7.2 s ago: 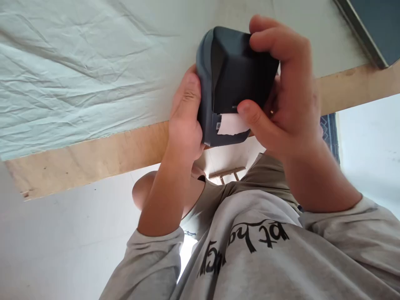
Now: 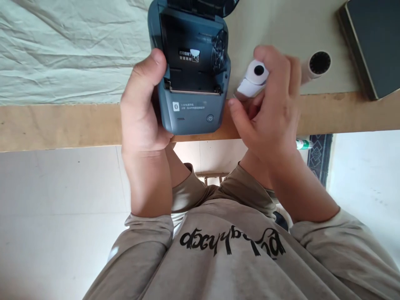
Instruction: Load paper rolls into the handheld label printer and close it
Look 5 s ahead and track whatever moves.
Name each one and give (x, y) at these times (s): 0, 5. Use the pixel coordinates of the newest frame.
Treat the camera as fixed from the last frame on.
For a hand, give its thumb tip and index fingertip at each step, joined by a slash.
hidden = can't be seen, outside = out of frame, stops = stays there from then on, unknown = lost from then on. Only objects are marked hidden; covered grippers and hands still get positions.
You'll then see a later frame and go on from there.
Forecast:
blue handheld label printer: (191, 67) (191, 100)
white paper roll with narrow core: (252, 81) (195, 115)
left hand: (134, 40)/(191, 49) (156, 66)/(174, 75)

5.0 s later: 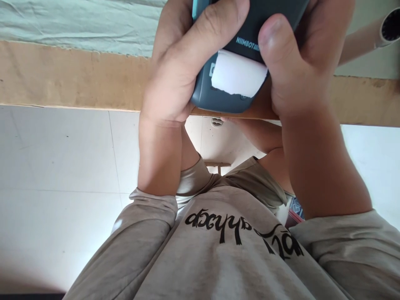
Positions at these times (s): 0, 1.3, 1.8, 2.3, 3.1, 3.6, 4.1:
blue handheld label printer: (241, 46) outside outside hidden outside outside outside
white paper roll with narrow core: (239, 72) hidden outside hidden hidden hidden hidden
white paper roll with wide black core: (372, 37) (372, 37) (372, 37) (372, 37) (372, 37) (335, 47) outside

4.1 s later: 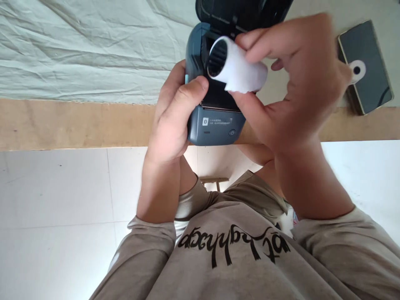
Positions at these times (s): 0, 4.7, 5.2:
white paper roll with narrow core: (354, 73) (354, 73) (298, 91)
white paper roll with wide black core: (238, 66) (280, 73) (280, 73)
left hand: (199, 80)/(213, 72) (198, 73)/(227, 55) (199, 72)/(232, 55)
right hand: (236, 86)/(240, 68) (321, 89)/(351, 54) (299, 107)/(314, 66)

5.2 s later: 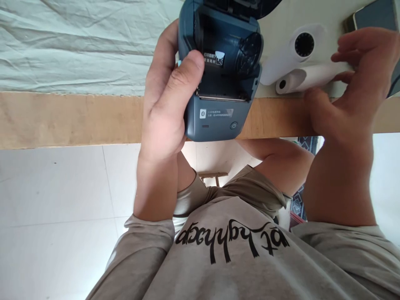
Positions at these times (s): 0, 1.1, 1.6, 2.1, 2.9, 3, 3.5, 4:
white paper roll with narrow core: (306, 79) (299, 100) (335, 103) (250, 42) (224, 68) (221, 61) (221, 67) (224, 73)
left hand: (194, 53)/(235, 26) (199, 37)/(228, 28) (192, 51)/(225, 29) (193, 59)/(216, 33) (190, 58)/(214, 29) (191, 58)/(212, 31) (185, 62)/(217, 27) (197, 62)/(215, 38)
right hand: (305, 97)/(325, 49) (294, 113)/(296, 95) (318, 108)/(325, 81) (233, 63)/(241, 35) (262, 35)/(245, 56) (245, 33)/(237, 50) (223, 66)/(228, 46) (226, 71)/(229, 61)

